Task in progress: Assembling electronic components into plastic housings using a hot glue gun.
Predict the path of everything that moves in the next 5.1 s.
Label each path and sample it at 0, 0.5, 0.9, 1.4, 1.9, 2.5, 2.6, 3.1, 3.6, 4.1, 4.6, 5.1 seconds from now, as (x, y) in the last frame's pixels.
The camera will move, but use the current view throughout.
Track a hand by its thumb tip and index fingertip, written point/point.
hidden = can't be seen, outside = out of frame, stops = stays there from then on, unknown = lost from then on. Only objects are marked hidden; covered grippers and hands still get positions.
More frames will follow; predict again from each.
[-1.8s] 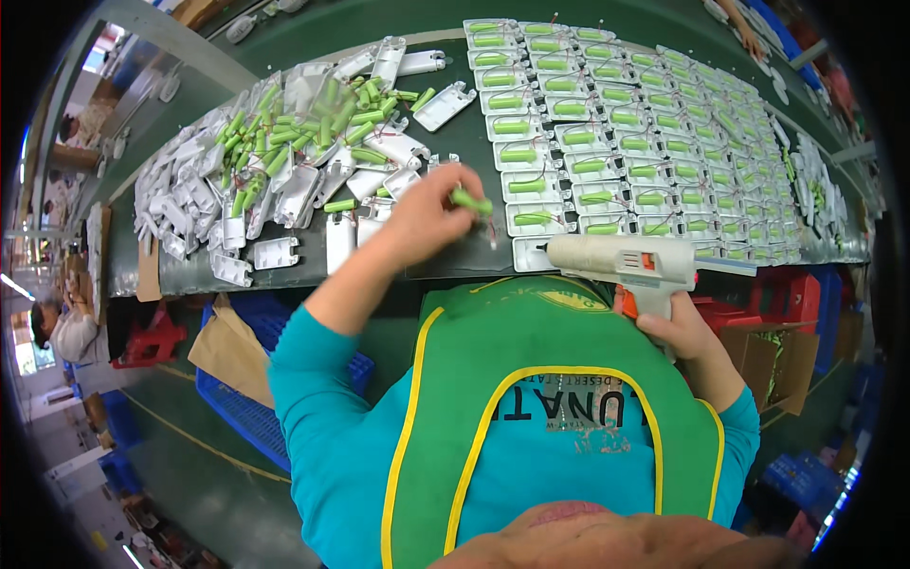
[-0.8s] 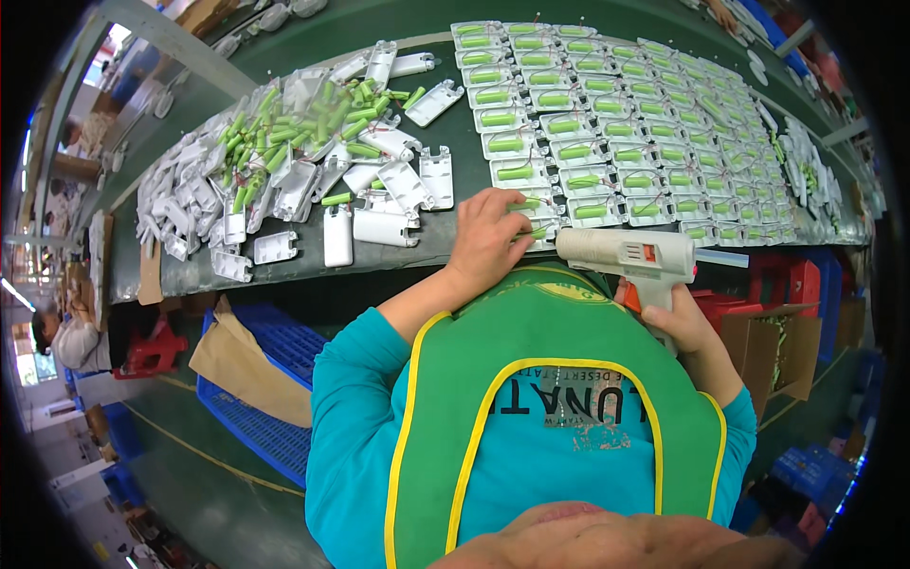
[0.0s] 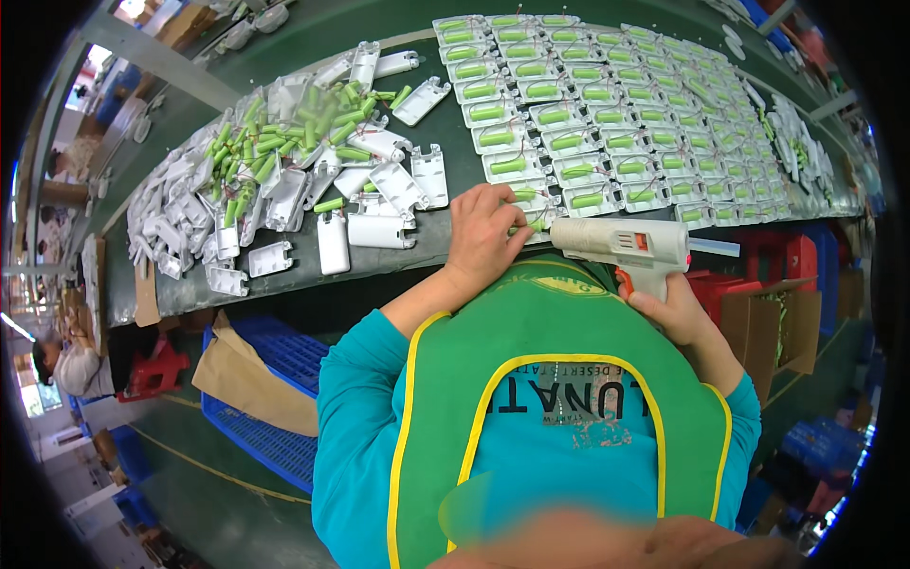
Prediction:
white hot glue gun with orange trigger: (634, 249) (725, 186) (589, 161) (472, 178) (454, 177) (466, 154) (479, 146) (555, 165) (643, 158) (624, 145) (644, 137) (634, 130)
left hand: (525, 232)/(519, 223) (510, 229)/(504, 209) (572, 269)/(560, 222) (491, 257)/(479, 212) (476, 250)/(462, 210) (467, 243)/(462, 213) (483, 235)/(479, 200) (516, 279)/(525, 218) (401, 178)/(402, 129) (366, 158)/(358, 127) (330, 159)/(323, 122) (266, 248)/(236, 222)
right hand: (634, 297)/(625, 265) (726, 252)/(686, 185) (563, 247)/(548, 167) (612, 330)/(617, 325) (595, 358)/(597, 357) (579, 347)/(580, 347) (572, 348)/(574, 346) (525, 231)/(509, 173) (641, 215)/(610, 165) (627, 199)/(597, 159) (638, 187)/(615, 151) (631, 180)/(609, 145)

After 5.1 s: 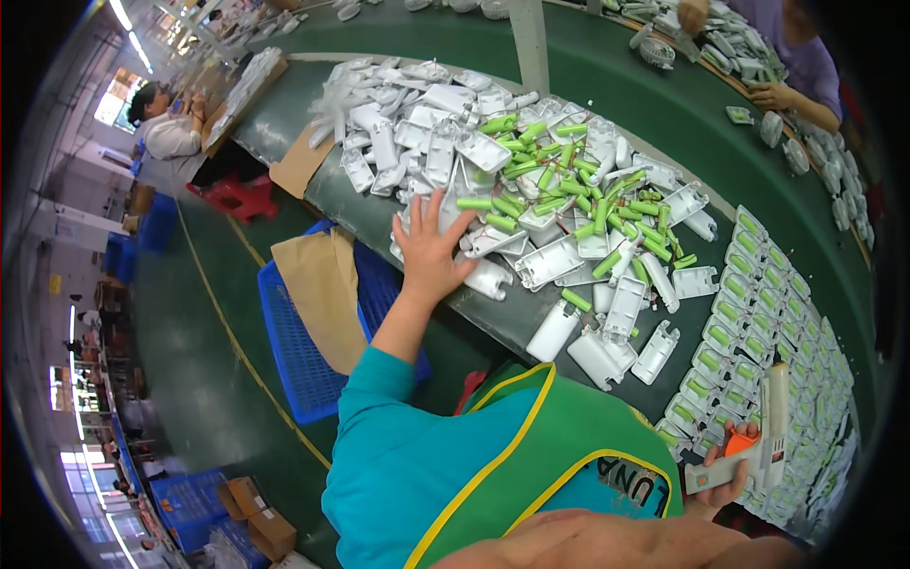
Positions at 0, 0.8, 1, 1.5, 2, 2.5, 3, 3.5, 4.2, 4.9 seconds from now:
white hot glue gun with orange trigger: (771, 434) (768, 438) (768, 439) (766, 444) (765, 441) (764, 437) (766, 428) (765, 419) (761, 430) (760, 462)
white plastic housing: (553, 331) (553, 331) (553, 331) (553, 331) (553, 331) (538, 303) (524, 292) (456, 252) (434, 221) hidden
left hand: (475, 255)/(471, 211) (401, 166)/(399, 142) (387, 157)/(378, 139) (378, 158)/(361, 143) (524, 338)/(541, 317) (500, 311)/(517, 291) (513, 306)/(521, 275) (447, 265)/(443, 236) (430, 228)/(434, 206) (661, 291)/(659, 285)
right hand: (742, 462)/(751, 424) (740, 465)/(749, 428) (740, 464)/(750, 427) (737, 471)/(747, 433) (737, 473)/(746, 434) (736, 463)/(748, 424) (739, 455)/(748, 416) (739, 447)/(746, 409) (737, 459)/(744, 418) (731, 488)/(743, 451)

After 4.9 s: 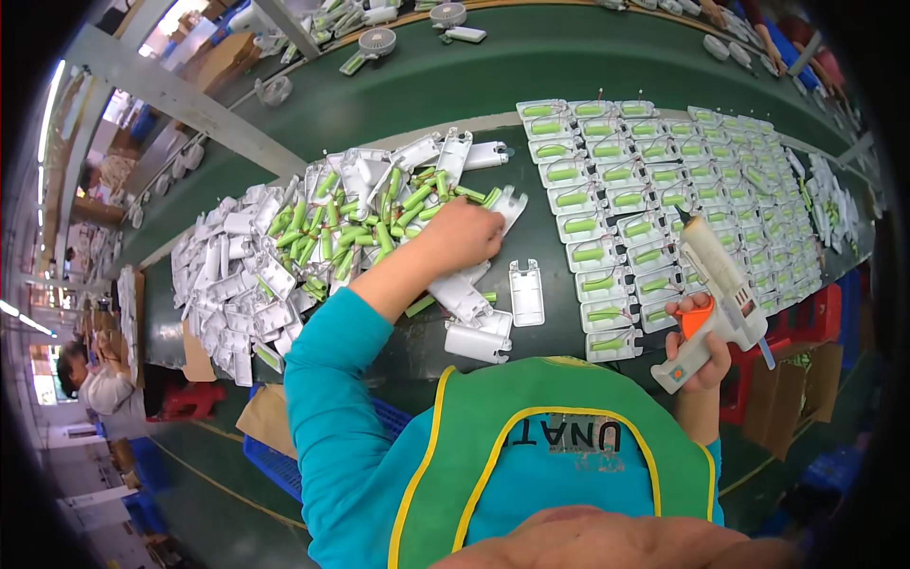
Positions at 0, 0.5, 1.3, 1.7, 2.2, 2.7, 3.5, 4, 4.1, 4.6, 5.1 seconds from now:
white plastic housing: (486, 155) (486, 155) (489, 123) (500, 121) (503, 119) (497, 131) stops
white plastic housing: (454, 154) (454, 151) (475, 140) (489, 148) (504, 158) stops
white plastic housing: (505, 211) (482, 234) (482, 234) (482, 234) (482, 234) (482, 234) (482, 234) (482, 234) (482, 234) (498, 239) (512, 214)
white plastic housing: hidden hidden hidden hidden (427, 155) (453, 154) (463, 166) (492, 171) (509, 189) (514, 208) (521, 231)
left hand: (497, 239)/(495, 235) (457, 154)/(441, 116) (472, 155)/(467, 137) (485, 153)/(487, 137) (507, 159)/(495, 141) (443, 164)/(446, 143) (450, 154)/(448, 143) (478, 147)/(479, 135) (508, 164)/(512, 153) (507, 241)/(512, 229) (524, 214)/(526, 201)
right hand: (712, 335)/(696, 294) (712, 325)/(694, 288) (706, 322)/(690, 286) (704, 318)/(689, 284) (707, 317)/(689, 282) (706, 319)/(688, 285) (702, 322)/(687, 287) stops

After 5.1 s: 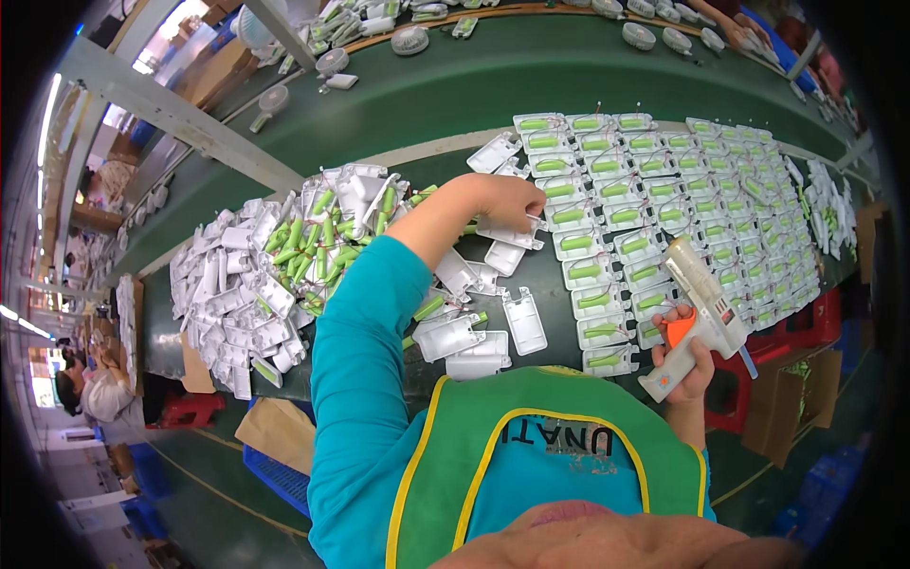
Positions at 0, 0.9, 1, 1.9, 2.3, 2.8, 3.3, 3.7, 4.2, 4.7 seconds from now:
white plastic housing: (509, 172) (509, 172) (509, 172) (509, 172) (503, 171) (499, 165) (495, 156) stops
white plastic housing: (509, 230) (523, 218) (523, 211) (522, 204) (518, 200) (509, 192) (510, 180) (499, 180) stops
white plastic housing: (505, 256) (505, 256) (505, 256) (512, 233) (523, 243) (505, 218) (509, 205) stops
white plastic housing: hidden hidden hidden (485, 281) (485, 281) (485, 281) (485, 281) (485, 281) (487, 281) (520, 250)
left hand: (521, 230)/(523, 217) (524, 246)/(532, 240) (516, 247)/(526, 241) (520, 211)/(526, 200) (516, 232)/(525, 192) (488, 205)/(513, 180) (498, 200)/(514, 173) (491, 242)/(491, 231) (465, 294)/(484, 265) (513, 271)/(521, 232)
right hand: (696, 339)/(681, 305) (696, 340)/(681, 306) (696, 339)/(681, 305) (690, 337)/(675, 302) (690, 339)/(676, 305) (690, 338)/(675, 304) (691, 339)/(673, 304) (690, 354)/(669, 312) (684, 360)/(661, 316) (683, 363)/(662, 321)

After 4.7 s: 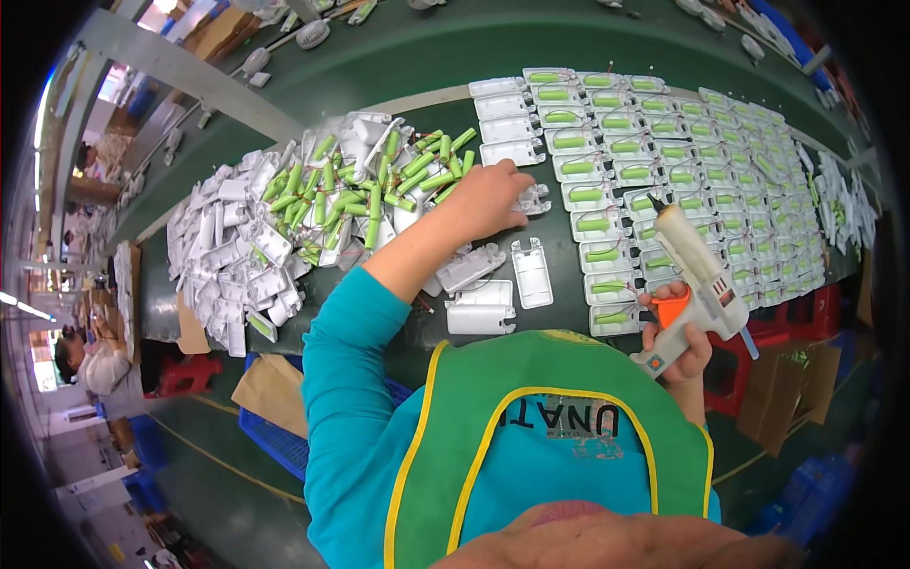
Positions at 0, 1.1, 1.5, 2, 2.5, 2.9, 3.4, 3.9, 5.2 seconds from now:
white hot glue gun with orange trigger: (701, 276) (692, 268) (695, 273) (695, 288) (699, 293) (697, 293) (693, 294) stops
white plastic housing: (532, 273) (532, 273) (532, 273) (532, 273) (532, 273) (569, 307) (548, 276) (550, 267) (545, 268)
white plastic housing: (528, 201) (537, 183) (522, 180) stops
white plastic housing: (471, 269) (471, 269) (484, 259) (513, 255) (539, 257) (545, 260) (553, 249) (551, 235) (537, 237)
white plastic housing: (481, 319) (481, 319) (481, 319) (481, 319) (481, 319) (481, 319) (481, 319) (481, 319) (498, 330)
left hand: (519, 223)/(529, 183) (524, 200)/(527, 185) (487, 275)/(482, 263) (512, 263)/(511, 251) (542, 267)/(534, 256) (562, 294)/(547, 270) (534, 260)/(545, 257) (545, 254)/(542, 249) (496, 346)/(505, 326)
right hand: (692, 328)/(672, 283) (686, 319)/(663, 276) (687, 324)/(664, 280) (685, 340)/(664, 293) (685, 341)/(667, 296) (684, 342)/(668, 297) (681, 342)/(663, 299) (679, 339)/(661, 295) (679, 347)/(659, 300)

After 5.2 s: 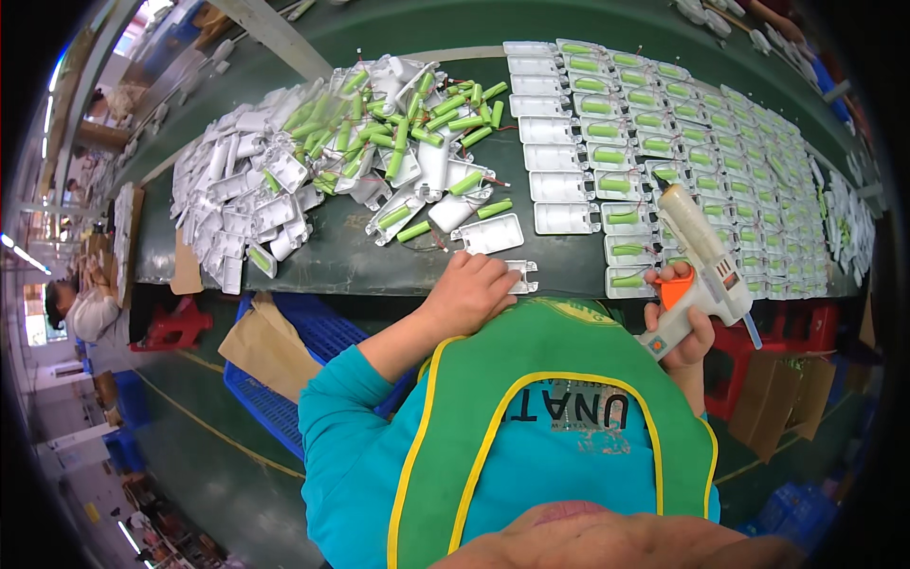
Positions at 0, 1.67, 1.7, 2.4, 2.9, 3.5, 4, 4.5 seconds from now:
white hot glue gun with orange trigger: (705, 259) (696, 259) (697, 260) (697, 264) (737, 145) (583, 21) (571, 35) (589, 42)
green battery with wire leads: (495, 208) (495, 208) (495, 208) (495, 208) (503, 212) (513, 217) (504, 229) (482, 110)
white plastic housing: (512, 277) (469, 265) (471, 266) (565, 284) (575, 282) stops
left hand: (507, 298)/(518, 276) (480, 307)/(475, 292) (476, 308)/(472, 294) (527, 295)/(538, 292) (509, 236)/(515, 222) (502, 232)/(508, 215) (504, 251)/(505, 228) (481, 132)/(472, 113)
right hand: (695, 310)/(676, 263) (686, 309)/(665, 265) (687, 310)/(666, 265) (682, 317)/(664, 265) (753, 185)/(702, 151) (574, 30)/(566, 45) (568, 47)/(566, 63) (583, 53)/(584, 70)

